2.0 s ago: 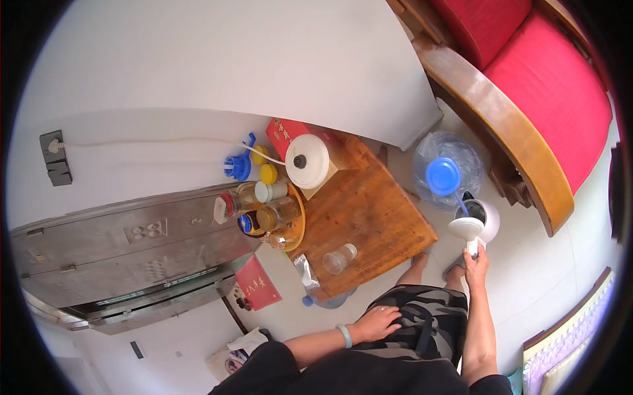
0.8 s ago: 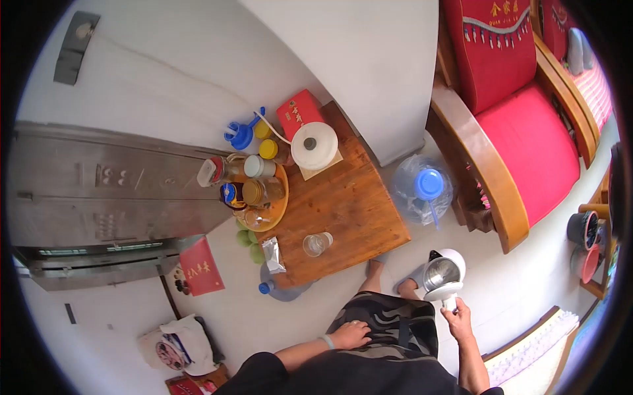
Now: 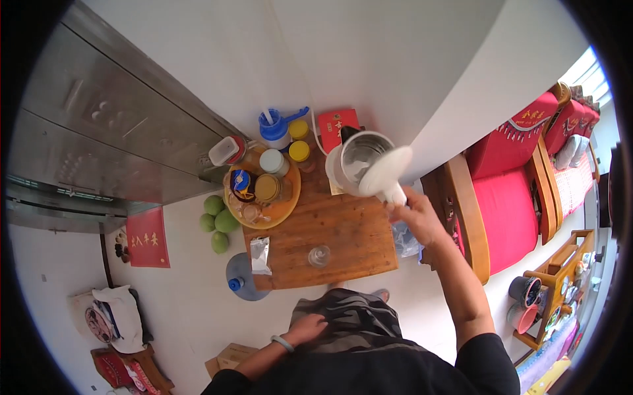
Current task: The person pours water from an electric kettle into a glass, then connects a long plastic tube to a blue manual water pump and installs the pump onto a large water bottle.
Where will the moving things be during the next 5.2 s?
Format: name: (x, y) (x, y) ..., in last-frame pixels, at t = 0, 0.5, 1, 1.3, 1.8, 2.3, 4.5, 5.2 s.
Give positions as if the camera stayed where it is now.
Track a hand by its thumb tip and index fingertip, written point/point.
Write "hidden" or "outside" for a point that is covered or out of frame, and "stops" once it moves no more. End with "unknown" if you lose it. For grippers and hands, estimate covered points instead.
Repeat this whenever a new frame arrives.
pale pink electric kettle: (364, 164) (351, 152) stops
short white plastic tube: hidden hidden hidden hidden (241, 19) (233, 37) (227, 20) (338, 255)
left hand: (326, 323)/(324, 319) (328, 322)/(326, 319) (322, 321)/(320, 318) (319, 318)/(318, 318) (244, 137)/(246, 140) (245, 46)/(235, 54) outside (346, 255)/(352, 255)
right hand: (391, 207)/(387, 197) (388, 172)/(381, 166) (385, 168)/(379, 163) (389, 159)/(382, 164) (402, 230)/(408, 219) (394, 280)/(398, 275) (225, 79)/(236, 90) (354, 287)/(352, 273)

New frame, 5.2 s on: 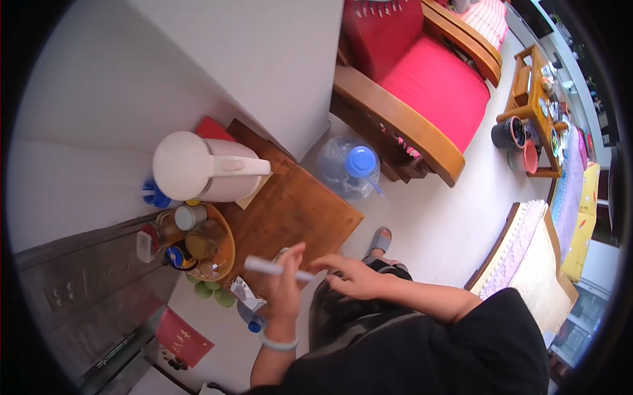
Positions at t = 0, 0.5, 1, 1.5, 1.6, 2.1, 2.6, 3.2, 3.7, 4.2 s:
blue water pump with long tube: (360, 162) (360, 162) (358, 159) (363, 159) (358, 161) (358, 159) (359, 159) (357, 158) (354, 153) (354, 137)
short white plastic tube: (279, 270) (432, 223) (423, 237) (385, 167) (369, 153) (355, 144) (349, 142) (351, 142) (337, 127) (342, 101)
left hand: (292, 258)/(301, 250) (356, 192)/(324, 169) (357, 177)/(345, 161) (356, 177)/(346, 163) (351, 180)/(345, 166) (351, 175)/(346, 166) (358, 174)/(344, 166) (353, 178)/(345, 166) (353, 171)/(334, 157) (347, 163)/(338, 150)
right hand: (325, 278)/(314, 266) (415, 242)/(411, 240) (410, 256)/(407, 253) (378, 184)/(374, 186) (367, 171)/(362, 171) (359, 161)/(352, 160) (358, 158)/(351, 158) (359, 158)/(351, 160) (350, 143)/(348, 147) (358, 124)/(355, 132)

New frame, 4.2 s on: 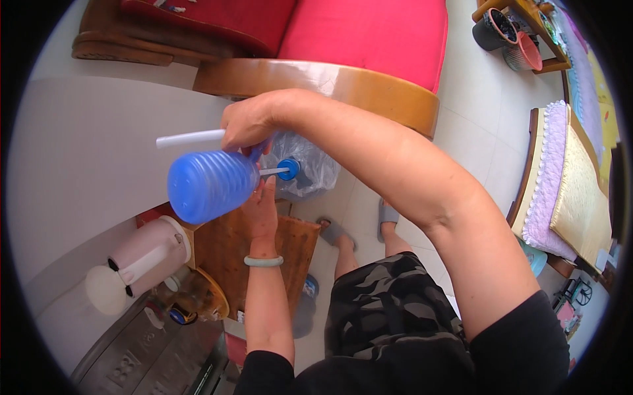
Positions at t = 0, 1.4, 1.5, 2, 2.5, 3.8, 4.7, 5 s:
blue water pump with long tube: (213, 185) (51, 310) (46, 316) hidden hidden (68, 348) (76, 318) (85, 316)
short white plastic tube: (194, 138) (410, 202) (411, 199) (433, 186) (436, 189) (425, 194) (368, 232) (372, 224)
left hand: (271, 178)/(258, 166) (100, 272)/(104, 255) (86, 285)/(89, 267) (69, 333)/(65, 311) (80, 338)/(76, 318) (98, 334)/(96, 316) (133, 302)/(138, 282) (132, 297)/(134, 281)
right hand: (228, 150)/(240, 154) (426, 215)/(422, 211) (431, 209)/(426, 203) (449, 191)/(445, 182) (453, 193)/(448, 184) (450, 190)/(446, 181) (410, 229)/(402, 218) (416, 219)/(406, 208)

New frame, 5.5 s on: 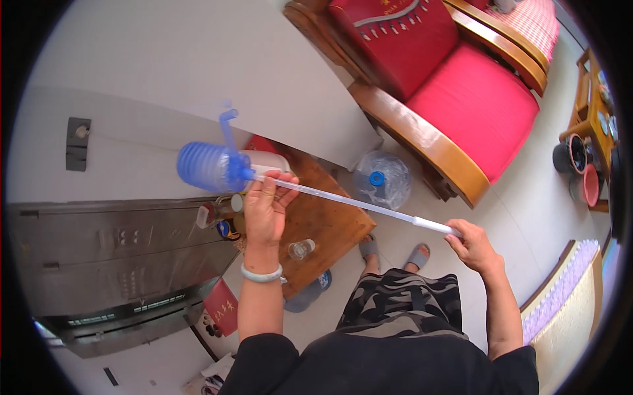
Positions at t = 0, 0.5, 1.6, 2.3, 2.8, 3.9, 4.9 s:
blue water pump with long tube: (215, 167) (206, 177) (185, 227) (170, 305) (182, 330) (196, 340) (197, 339)
short white plastic tube: (437, 227) (442, 233) (447, 245) (381, 206) (183, 189) (142, 157) (137, 158)
left hand: (265, 178)/(275, 172) (248, 189)/(257, 180) (217, 232)/(221, 220) (193, 294)/(194, 285) (196, 317)/(196, 310) (208, 328)/(208, 322) (209, 328)/(209, 322)
right hand: (449, 236)/(448, 227) (454, 241)/(456, 232) (460, 251)/(460, 244) (397, 220)/(385, 208) (187, 182)/(184, 186) (137, 160)/(150, 152) (135, 165)/(147, 154)

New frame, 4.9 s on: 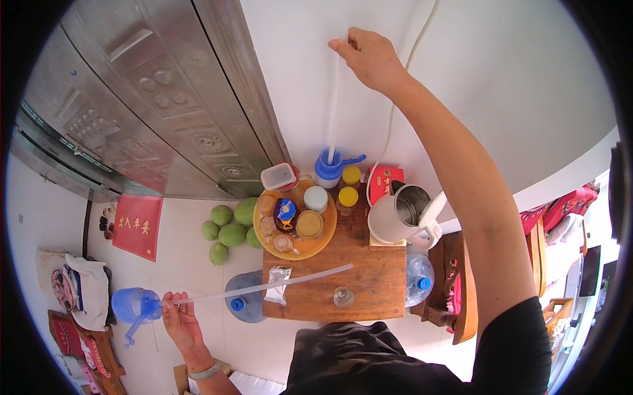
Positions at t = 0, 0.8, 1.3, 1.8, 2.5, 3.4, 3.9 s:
short white plastic tube: (343, 41) (348, 39) (358, 35) (359, 36) (342, 40) (354, 45) (352, 44)
right hand: (332, 43)/(354, 56) (338, 40)/(356, 52) (349, 41)/(366, 56) (350, 39)/(364, 58) (336, 47)/(350, 55) (345, 61)/(349, 63) (346, 58)/(346, 55)

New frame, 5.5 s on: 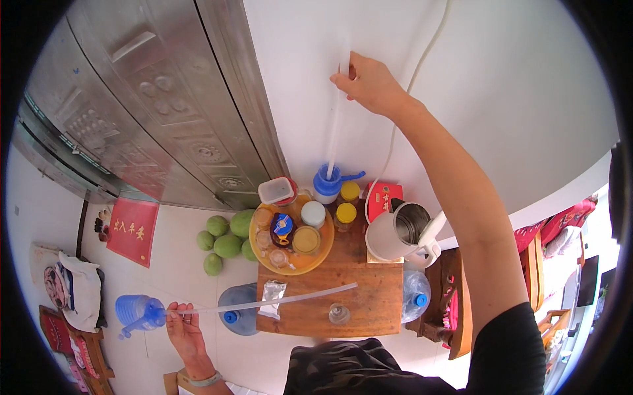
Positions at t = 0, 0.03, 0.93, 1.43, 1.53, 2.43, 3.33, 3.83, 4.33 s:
short white plastic tube: (344, 56) (344, 57) (356, 66) (353, 68) (350, 70) (370, 70) (396, 82) (387, 72) (380, 66)
right hand: (338, 73)/(353, 78) (338, 77)/(352, 80) (341, 89)/(355, 95) (337, 91)/(355, 97) (335, 91)/(354, 97) (362, 86)/(365, 81) (405, 76)/(411, 80) (393, 67)/(402, 71) (387, 63)/(395, 64)

